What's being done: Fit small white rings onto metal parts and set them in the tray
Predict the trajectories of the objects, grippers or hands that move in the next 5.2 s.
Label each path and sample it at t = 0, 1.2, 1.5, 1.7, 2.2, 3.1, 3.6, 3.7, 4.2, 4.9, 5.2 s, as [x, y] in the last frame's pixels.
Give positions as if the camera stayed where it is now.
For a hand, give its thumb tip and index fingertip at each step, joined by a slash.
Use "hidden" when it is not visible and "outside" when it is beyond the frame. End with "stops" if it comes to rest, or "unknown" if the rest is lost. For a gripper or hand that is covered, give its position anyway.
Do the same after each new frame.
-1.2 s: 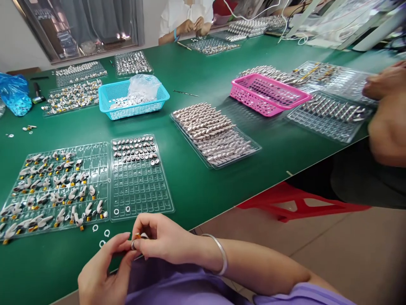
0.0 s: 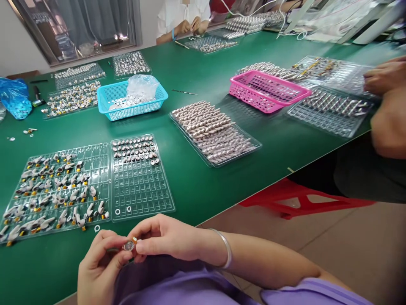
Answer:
white earbud body with orange flex tab: [134, 243] [134, 252] [140, 259] [140, 257] [143, 255] [145, 257] [145, 259] [143, 258] [141, 258] stops
round metal earbud speaker cap: [128, 247] [128, 249] [133, 266] [138, 259] hidden hidden hidden hidden hidden hidden hidden
left hand: [127, 249]/[126, 246] [128, 254]/[128, 243] [133, 264]/[137, 254] [138, 263]/[139, 250] [143, 256]/[141, 248] [133, 259]/[143, 252] [132, 266]/[145, 259] [131, 265]/[144, 258] [129, 265]/[139, 260] [128, 264]/[141, 259] [127, 265]/[137, 259]
right hand: [136, 251]/[127, 249] [128, 252]/[127, 252] [135, 268]/[138, 263] [141, 261]/[137, 257] [147, 257]/[134, 263] [145, 257]/[141, 244] [146, 263]/[143, 249] [146, 263]/[144, 249] [144, 261]/[142, 248] [142, 258]/[139, 251] [142, 259]/[140, 253]

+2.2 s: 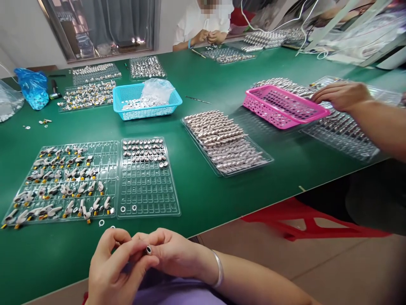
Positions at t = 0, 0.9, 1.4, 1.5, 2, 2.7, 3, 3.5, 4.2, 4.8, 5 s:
left hand: [147, 252]/[147, 244] [136, 255]/[149, 248] [135, 261]/[150, 255] [135, 260]/[149, 254] [133, 259]/[144, 255] [133, 258]/[146, 255] [131, 259]/[141, 254] [133, 259]/[141, 256] [136, 261]/[145, 253] [135, 256]/[141, 253] [135, 256]/[142, 252]
right hand: [154, 253]/[139, 258] [151, 253]/[146, 241] [151, 259]/[148, 245] [151, 259]/[149, 245] [150, 257]/[147, 245] [148, 254]/[144, 247] stops

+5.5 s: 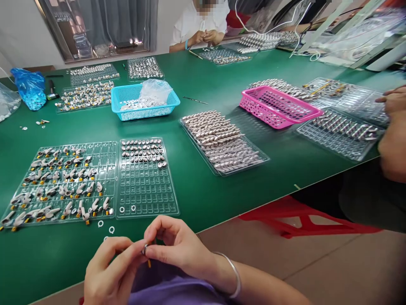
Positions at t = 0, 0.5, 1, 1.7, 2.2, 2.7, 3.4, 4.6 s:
white earbud body with orange flex tab: [147, 252] [149, 249] [146, 244] [141, 253] [146, 247] [141, 250] [144, 238] [143, 243]
round metal earbud speaker cap: [143, 251] [144, 253] [138, 244] [139, 250] [140, 246] [138, 244] [139, 229] [152, 242]
left hand: [133, 253]/[145, 244] [140, 253]/[150, 249] [139, 247]/[135, 238] [140, 255]/[142, 250] [139, 251]/[135, 239] [138, 248]/[134, 238] [142, 247]/[146, 242] [140, 251]/[139, 251]
right hand: [146, 254]/[151, 243] [145, 257]/[147, 238] [144, 254]/[143, 245] [150, 250]/[141, 258] [145, 258]/[146, 244] [154, 248]/[145, 257] [142, 245]/[144, 239] [141, 255]/[148, 239]

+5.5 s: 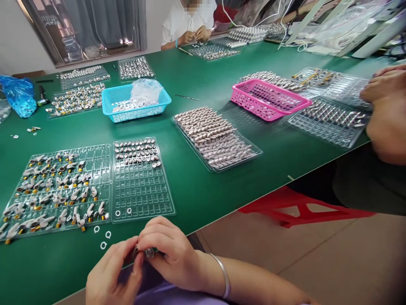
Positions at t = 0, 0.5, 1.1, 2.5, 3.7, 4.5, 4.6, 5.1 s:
round metal earbud speaker cap: [149, 252] [145, 247] [145, 246] [137, 244] [138, 244] [138, 248] stops
left hand: [139, 257]/[139, 243] [137, 255]/[141, 248] [132, 257]/[139, 247] [138, 249]/[139, 249] [137, 249]/[139, 250] [137, 252]/[134, 249] [139, 251]/[138, 258] [139, 250]/[142, 273]
right hand: [147, 247]/[140, 254] [144, 254]/[139, 250] [144, 252]/[139, 250] [146, 242]/[140, 250] [145, 251]/[134, 245] [141, 255]/[137, 253] [141, 257]/[137, 253] [141, 257]/[139, 249]

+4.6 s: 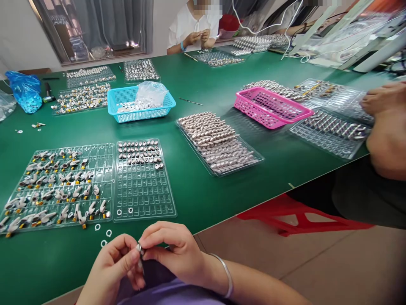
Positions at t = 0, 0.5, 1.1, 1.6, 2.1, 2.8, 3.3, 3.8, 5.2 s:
white earbud body with orange flex tab: [140, 254] [140, 254] [141, 257] [141, 258] [141, 258] [143, 261] [143, 261] [144, 265] [143, 266]
round metal earbud speaker cap: [140, 247] [141, 247] [142, 250] [145, 250] [144, 251] [145, 256] [145, 257] [146, 262] [145, 261]
left hand: [140, 249]/[139, 256] [141, 249]/[142, 272] [142, 249]/[143, 275] [142, 251]/[144, 276] [144, 251]/[141, 279] [143, 257]/[140, 285] [143, 262]/[141, 282] [142, 266]/[142, 291] [145, 260]/[145, 287]
right hand: [143, 255]/[139, 251] [142, 255]/[140, 247] [145, 255]/[141, 251] [147, 260]/[148, 246] [144, 256]/[144, 250] [149, 255]/[144, 264] [149, 257]/[146, 267] [151, 258]/[146, 271] [153, 260]/[145, 267]

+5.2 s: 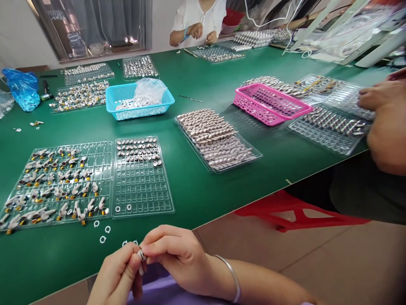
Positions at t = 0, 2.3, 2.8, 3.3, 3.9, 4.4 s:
white earbud body with orange flex tab: [140, 260] [155, 285] [161, 295] [151, 276] [143, 258] [150, 267]
round metal earbud speaker cap: [143, 255] [156, 278] [163, 292] [153, 268] [145, 250] [149, 259]
right hand: [150, 254]/[142, 261] [164, 274]/[167, 290] [167, 294]/outside [155, 268]/[162, 280] [145, 254]/[143, 250] [150, 268]/[144, 261]

